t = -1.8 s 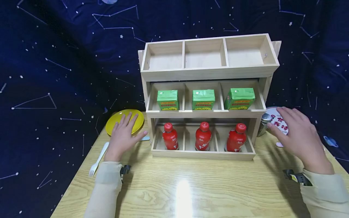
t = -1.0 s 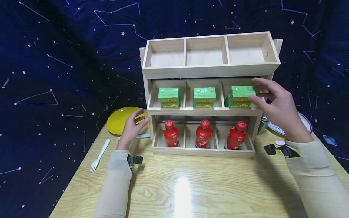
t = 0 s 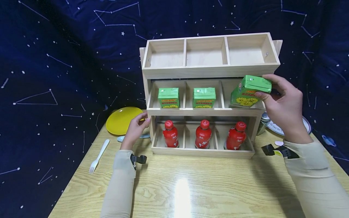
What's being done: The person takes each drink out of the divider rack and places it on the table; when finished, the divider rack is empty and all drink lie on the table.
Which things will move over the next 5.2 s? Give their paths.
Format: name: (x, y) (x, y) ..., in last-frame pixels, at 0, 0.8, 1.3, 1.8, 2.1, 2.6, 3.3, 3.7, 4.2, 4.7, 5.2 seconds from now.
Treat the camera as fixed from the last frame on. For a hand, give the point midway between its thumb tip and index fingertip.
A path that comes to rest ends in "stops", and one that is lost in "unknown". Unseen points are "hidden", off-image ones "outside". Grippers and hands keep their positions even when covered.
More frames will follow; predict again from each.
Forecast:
green drink carton: (250, 91) (291, 120) (279, 135) (269, 139) stops
green drink carton: (204, 98) (204, 98) (204, 98) (204, 98) (204, 98) (204, 98) (204, 98) (204, 98) (206, 96) (221, 100) (249, 116)
right hand: (261, 84) (306, 113) (290, 129) (279, 133) (277, 133) (279, 121) (227, 103) (209, 95) (213, 93) (230, 95) (260, 111)

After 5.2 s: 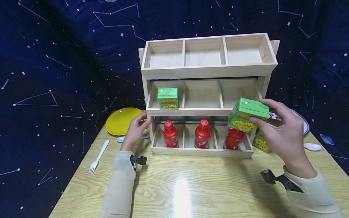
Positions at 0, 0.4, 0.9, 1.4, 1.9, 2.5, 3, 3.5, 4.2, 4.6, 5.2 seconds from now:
green drink carton: (248, 115) (285, 127) (313, 141) (300, 148) (294, 150) stops
green drink carton: (168, 98) (168, 98) (168, 98) (168, 98) (168, 98) (168, 98) (168, 98) (168, 98) (168, 98) (167, 98) (177, 94)
right hand: (258, 111) (299, 119) (327, 131) (312, 142) (306, 144) (307, 133) (263, 122) (208, 111) (176, 95) (173, 95) (183, 89)

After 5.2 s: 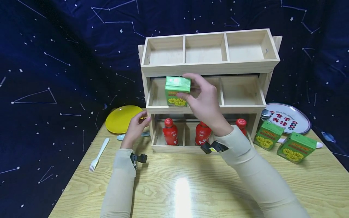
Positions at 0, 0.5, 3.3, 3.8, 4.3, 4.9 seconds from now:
green drink carton: (177, 91) (215, 106) hidden (332, 150) stops
right hand: (183, 86) (222, 100) unknown

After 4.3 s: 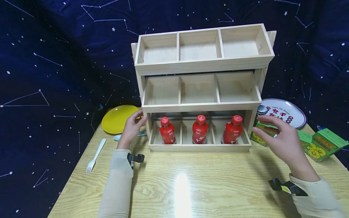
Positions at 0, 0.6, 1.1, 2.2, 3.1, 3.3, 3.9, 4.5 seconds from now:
red drink bottle: (233, 131) (232, 131) (235, 129) (272, 143) stops
right hand: (259, 123) (237, 120) (242, 118) (283, 127) (277, 123) (261, 122) (213, 121) (202, 122)

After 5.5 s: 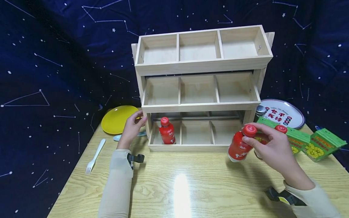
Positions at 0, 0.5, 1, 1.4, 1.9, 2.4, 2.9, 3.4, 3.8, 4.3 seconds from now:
red drink bottle: (240, 144) (285, 159) (291, 155) stops
red drink bottle: (167, 131) (167, 131) (167, 131) (167, 131) (167, 131) (167, 131) (167, 131) (169, 131) (178, 128) (214, 141)
right hand: (248, 132) (296, 143) (303, 140) (303, 137) (269, 131) (207, 127) (172, 122) (168, 122) (180, 117) (218, 127)

